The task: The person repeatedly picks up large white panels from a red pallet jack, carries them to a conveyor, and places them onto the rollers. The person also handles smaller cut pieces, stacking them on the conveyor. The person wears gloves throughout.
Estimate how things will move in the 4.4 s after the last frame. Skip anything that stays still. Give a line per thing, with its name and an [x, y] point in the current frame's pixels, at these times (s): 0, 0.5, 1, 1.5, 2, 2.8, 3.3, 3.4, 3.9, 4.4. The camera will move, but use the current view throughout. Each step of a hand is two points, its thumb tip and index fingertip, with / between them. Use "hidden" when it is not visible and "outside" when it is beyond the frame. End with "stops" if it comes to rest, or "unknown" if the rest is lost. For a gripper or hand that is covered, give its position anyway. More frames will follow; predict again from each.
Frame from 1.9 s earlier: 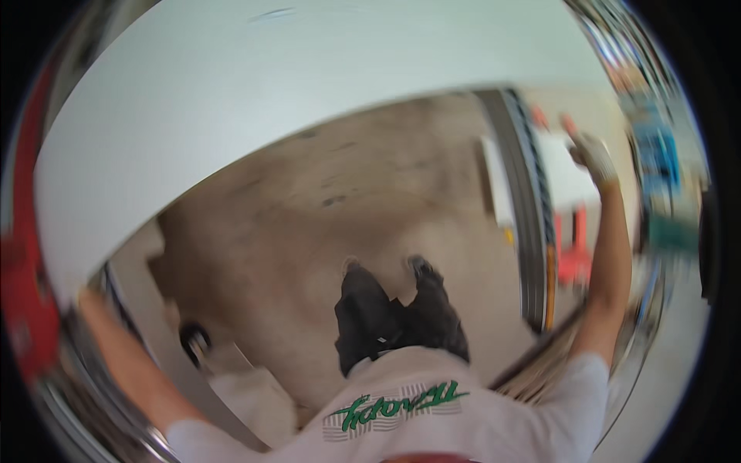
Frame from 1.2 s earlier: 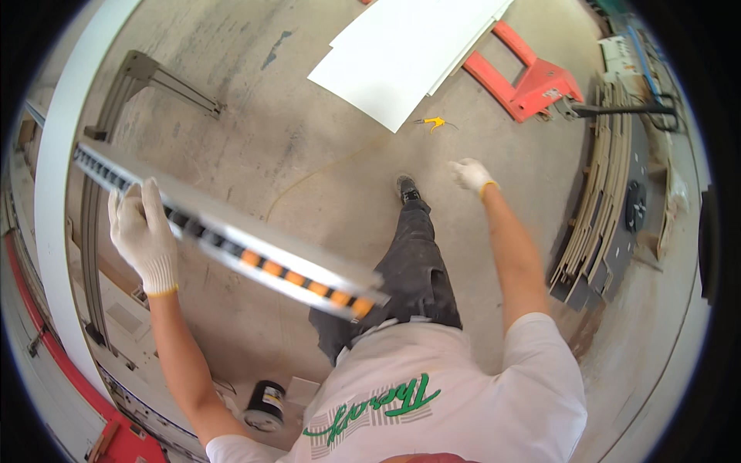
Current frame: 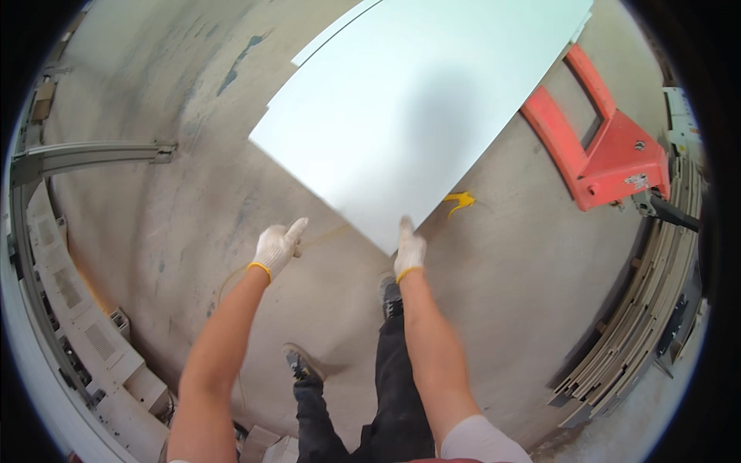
long white panel: [423, 93] [447, 170] outside outside outside [159, 445] [185, 455] [183, 458] outside outside
left hand: [303, 223]/[294, 247] [285, 302]/[294, 313] outside unknown
right hand: [405, 216]/[399, 232] [428, 314]/[418, 313] [619, 359]/[578, 332] outside [555, 209]/[529, 200] [401, 274]/[412, 241] outside/[245, 423] outside/[254, 448] outside outside/[199, 442]

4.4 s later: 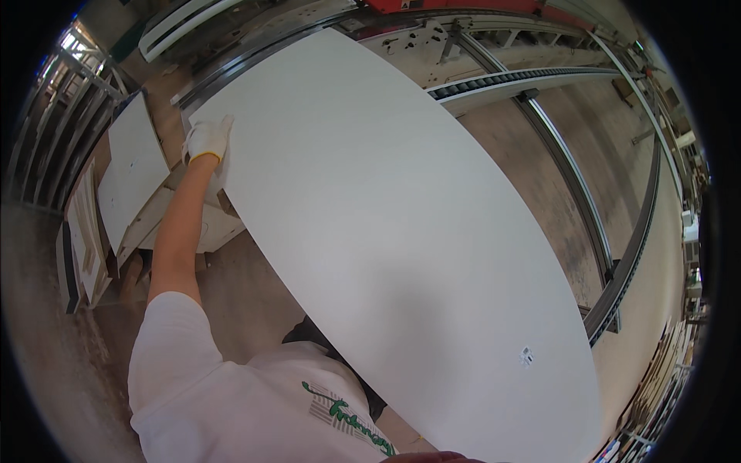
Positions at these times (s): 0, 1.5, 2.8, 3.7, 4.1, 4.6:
long white panel: [411, 243] [459, 196] [596, 189] hidden hidden hidden
long white panel: outside outside outside outside [492, 411] [491, 424]
yellow air blow gun with hose: hidden [435, 429] [435, 429] [436, 419] [437, 435] outside
left hand: [227, 127]/[212, 127] [299, 65]/[286, 81] [517, 144]/[511, 137] [480, 388]/[474, 386] [492, 382]/[478, 372] [477, 395]/[466, 396]
right hand: [515, 447]/[506, 438] [536, 412]/[526, 409] outside [443, 412]/[430, 419] [442, 430]/[436, 430] outside

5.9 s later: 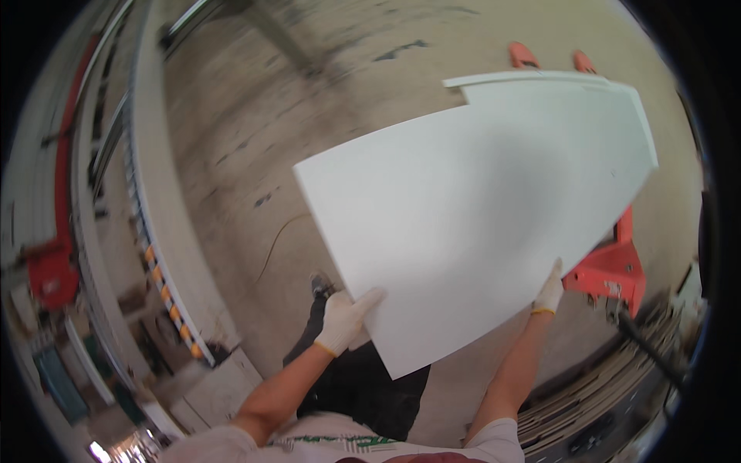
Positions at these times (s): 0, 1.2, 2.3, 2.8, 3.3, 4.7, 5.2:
long white panel: [492, 208] hidden [124, 292] [90, 343] [103, 362] [114, 330] [122, 316]
left hand: [377, 289]/[377, 290] [91, 283]/[107, 289] [116, 351]/[134, 350] [88, 373]/[95, 367] [129, 376]/[137, 372] [140, 361]/[158, 364] [136, 359]/[152, 361]
right hand: [559, 258]/[541, 261] [531, 223]/[514, 230] [542, 201]/[529, 205] [500, 220]/[492, 218] [418, 258]/[442, 236] [383, 161]/[413, 158] [378, 152]/[415, 151]

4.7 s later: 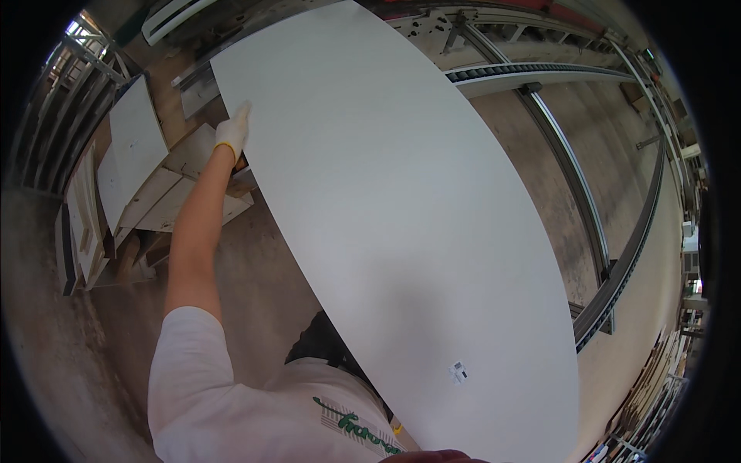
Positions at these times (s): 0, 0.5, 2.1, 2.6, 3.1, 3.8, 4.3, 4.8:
long white panel: [417, 220] [408, 211] [559, 155] [646, 211] [646, 211] hidden hidden hidden
narrow white strip: [511, 442] [511, 442] [511, 442] [511, 442] [511, 442] [511, 442] [511, 442] [523, 419]
yellow air blow gun with hose: [397, 429] [397, 429] [397, 429] [397, 429] [397, 429] [395, 423] [450, 445] [428, 452]
left hand: [249, 102]/[239, 124] [251, 94]/[245, 114] [427, 45]/[410, 46] [543, 402]/[530, 391] [535, 382]/[527, 370] [424, 411]/[425, 408] [473, 388]/[476, 382] [514, 385]/[521, 382]
right hand: [499, 446]/[492, 438] [503, 447]/[495, 442] outside outside outside [409, 419]/[399, 421] [450, 450]/[448, 449] [437, 449]/[435, 447]

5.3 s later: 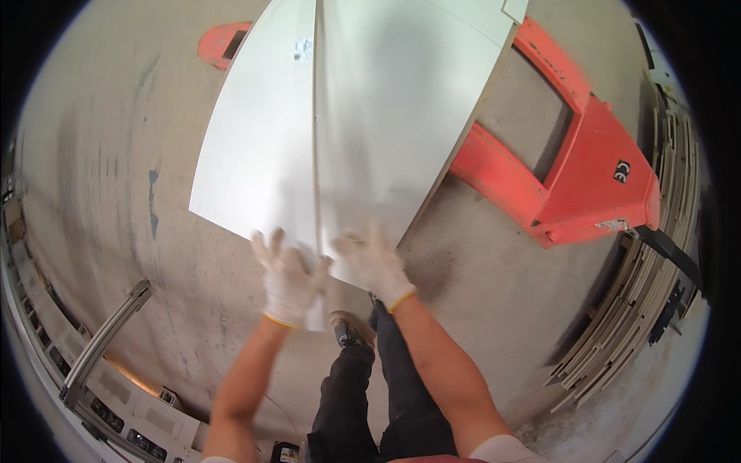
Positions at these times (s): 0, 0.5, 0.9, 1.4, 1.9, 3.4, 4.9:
squarish white panel with label: [347, 133] [347, 133] [339, 152] [313, 179] [295, 184] outside outside
narrow white strip: [303, 98] [468, 141] [520, 146] [513, 123] stops
left hand: [323, 260]/[302, 260] [400, 296]/[404, 280] [356, 272]/[356, 292] [355, 260]/[361, 289] [310, 265]/[324, 286] outside outside
right hand: [339, 238]/[357, 223] [417, 250]/[427, 248] [480, 208]/[483, 217] [413, 214]/[423, 233] [368, 255]/[377, 254] outside/[466, 454] outside

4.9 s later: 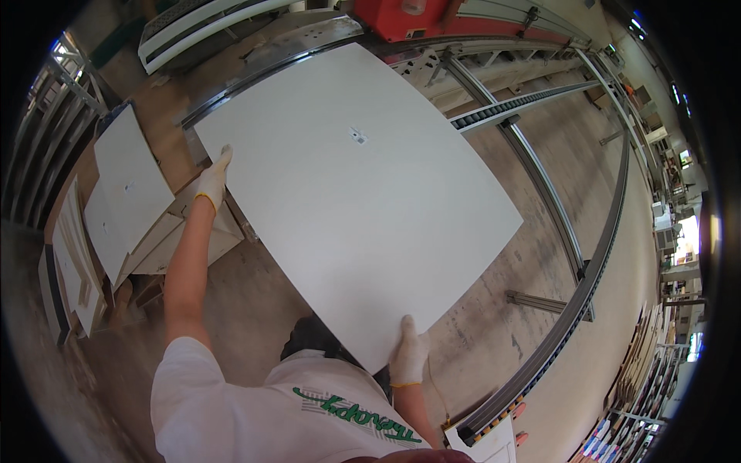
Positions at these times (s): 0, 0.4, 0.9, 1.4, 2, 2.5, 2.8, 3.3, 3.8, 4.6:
squarish white panel with label: [359, 197] [380, 187] [451, 144] [489, 137] [554, 185] [554, 185] [554, 185] [554, 185] hidden hidden
left hand: [227, 148]/[230, 157] [236, 143]/[224, 164] [306, 95]/[301, 121] [349, 72]/[333, 94] [481, 179]/[465, 174] [508, 439]/[507, 430] [476, 457]/[472, 450] [497, 460]/[495, 454] [441, 448]/[446, 444] outside
right hand: [409, 317]/[409, 308] [385, 303]/[397, 294] [458, 248]/[457, 245] [503, 205]/[498, 208] [388, 381]/[383, 381] outside outside outside outside outside

